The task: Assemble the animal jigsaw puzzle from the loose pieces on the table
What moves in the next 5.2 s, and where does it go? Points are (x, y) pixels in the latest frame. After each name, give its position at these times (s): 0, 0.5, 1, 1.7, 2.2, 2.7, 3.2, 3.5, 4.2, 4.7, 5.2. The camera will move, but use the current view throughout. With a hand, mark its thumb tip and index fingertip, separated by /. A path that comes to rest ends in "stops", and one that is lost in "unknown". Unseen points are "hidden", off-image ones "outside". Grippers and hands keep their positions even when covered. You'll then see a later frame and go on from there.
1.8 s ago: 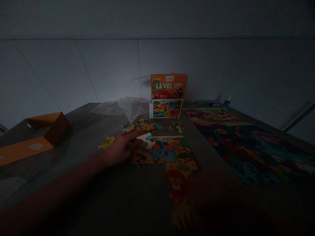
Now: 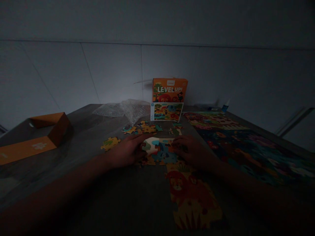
cream puzzle piece with blue and red patches: (151, 145) (138, 133) (130, 136) hidden hidden hidden hidden hidden hidden (115, 139) (115, 139)
left hand: (145, 152)/(153, 136) (137, 137)/(136, 125) (133, 136)/(125, 131) (131, 137)/(129, 133) (133, 137)/(129, 137) (136, 139)/(137, 136) (136, 139)/(137, 136) (135, 138)/(137, 136) (131, 137)/(134, 135) (144, 145)/(150, 137) (152, 163)/(160, 149)
right hand: (175, 149)/(172, 147) (174, 148)/(172, 146) (177, 146)/(173, 146) (177, 146)/(174, 146) (177, 146)/(173, 146) (176, 146)/(173, 146) (177, 147)/(173, 146) (177, 147)/(173, 146) (174, 148)/(172, 148) (176, 149)/(172, 145) (181, 151)/(174, 142)

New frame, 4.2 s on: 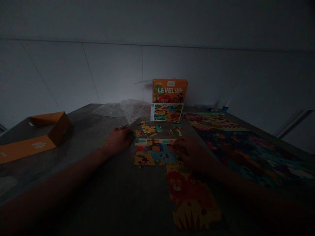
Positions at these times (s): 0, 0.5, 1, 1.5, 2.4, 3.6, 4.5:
cream puzzle piece with blue and red patches: hidden (115, 139) (115, 139) (115, 139) (115, 139) hidden (139, 135)
left hand: (131, 137)/(134, 135) (144, 146)/(150, 137) (152, 163)/(160, 149) (152, 169)/(166, 156) (146, 148)/(147, 144) (130, 134)/(129, 131) (145, 138)/(139, 133)
right hand: (174, 149)/(172, 149) (175, 150)/(172, 145) (181, 152)/(174, 143) (175, 157)/(164, 144) (176, 150)/(172, 147) (178, 143)/(174, 139) (171, 161)/(161, 150)

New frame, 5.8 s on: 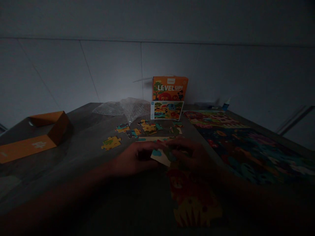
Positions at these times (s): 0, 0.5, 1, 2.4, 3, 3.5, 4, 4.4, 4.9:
cream puzzle piece with blue and red patches: (160, 156) (165, 152) (139, 135) (136, 134) hidden hidden hidden (156, 148) (163, 148)
left hand: (159, 166)/(167, 153) (159, 164)/(168, 145) (136, 133)/(138, 131) (139, 141)/(133, 138) (130, 144)/(139, 141) (137, 144)/(137, 138) (135, 144)/(132, 143) (154, 149)/(156, 147) unknown
right hand: (174, 151)/(166, 145) (172, 150)/(167, 142) (173, 149)/(168, 143) (175, 150)/(169, 148) (175, 150)/(169, 148) (175, 150)/(169, 149) (174, 150)/(168, 149) (168, 167)/(157, 159) (167, 157)/(162, 144)

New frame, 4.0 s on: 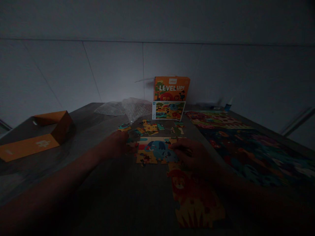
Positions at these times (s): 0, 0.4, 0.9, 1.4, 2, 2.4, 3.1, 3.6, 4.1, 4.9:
cream puzzle piece with blue and red patches: hidden (158, 148) (165, 148) (167, 148) (166, 148) (166, 149) hidden hidden hidden hidden
yellow puzzle piece with green patch: (113, 142) (113, 142) (114, 144) (115, 145) (147, 153) (146, 154) (146, 154) (146, 154) (146, 154) hidden
yellow puzzle piece with red grass tuft: (150, 128) (150, 128) (150, 128) (150, 128) (150, 128) (150, 128) (150, 128) (151, 127) (158, 127) (168, 151)
left hand: (136, 144)/(134, 142) (156, 149)/(157, 147) unknown
right hand: (175, 150)/(170, 149) (170, 168)/(159, 159) (169, 157)/(164, 144) (169, 151)/(166, 146) (169, 158)/(164, 155) (170, 157)/(165, 156) (170, 156)/(166, 157) (172, 153)/(167, 154) (175, 146)/(169, 142) (173, 148)/(169, 139)

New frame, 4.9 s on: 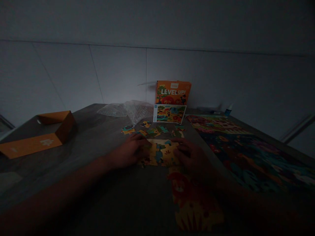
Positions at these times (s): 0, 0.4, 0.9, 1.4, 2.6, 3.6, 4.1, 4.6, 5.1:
yellow puzzle piece with red grass tuft: (169, 154) (163, 161) (161, 162) (160, 173) (161, 176) stops
left hand: (149, 152)/(152, 147) (155, 160)/(165, 149) (154, 161)/(163, 153) (157, 168)/(161, 163) (151, 187)/(162, 169) (151, 186)/(164, 174) stops
right hand: (174, 151)/(170, 142) (170, 157)/(165, 157) (172, 160)/(164, 152) (170, 171)/(164, 162) (174, 170)/(166, 168) stops

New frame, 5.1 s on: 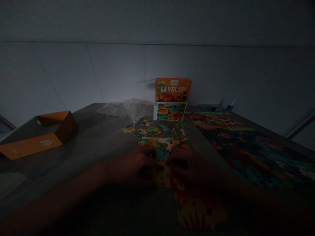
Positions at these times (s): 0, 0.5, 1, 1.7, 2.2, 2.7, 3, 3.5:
teal and yellow puzzle piece: (128, 129) (128, 129) (128, 129) (128, 129) (130, 131) (130, 128) (129, 126) (143, 138)
left hand: (153, 186)/(165, 173) (155, 176)/(162, 171) (140, 139)/(138, 135) (130, 133)/(128, 131) (130, 133)/(129, 131) unknown

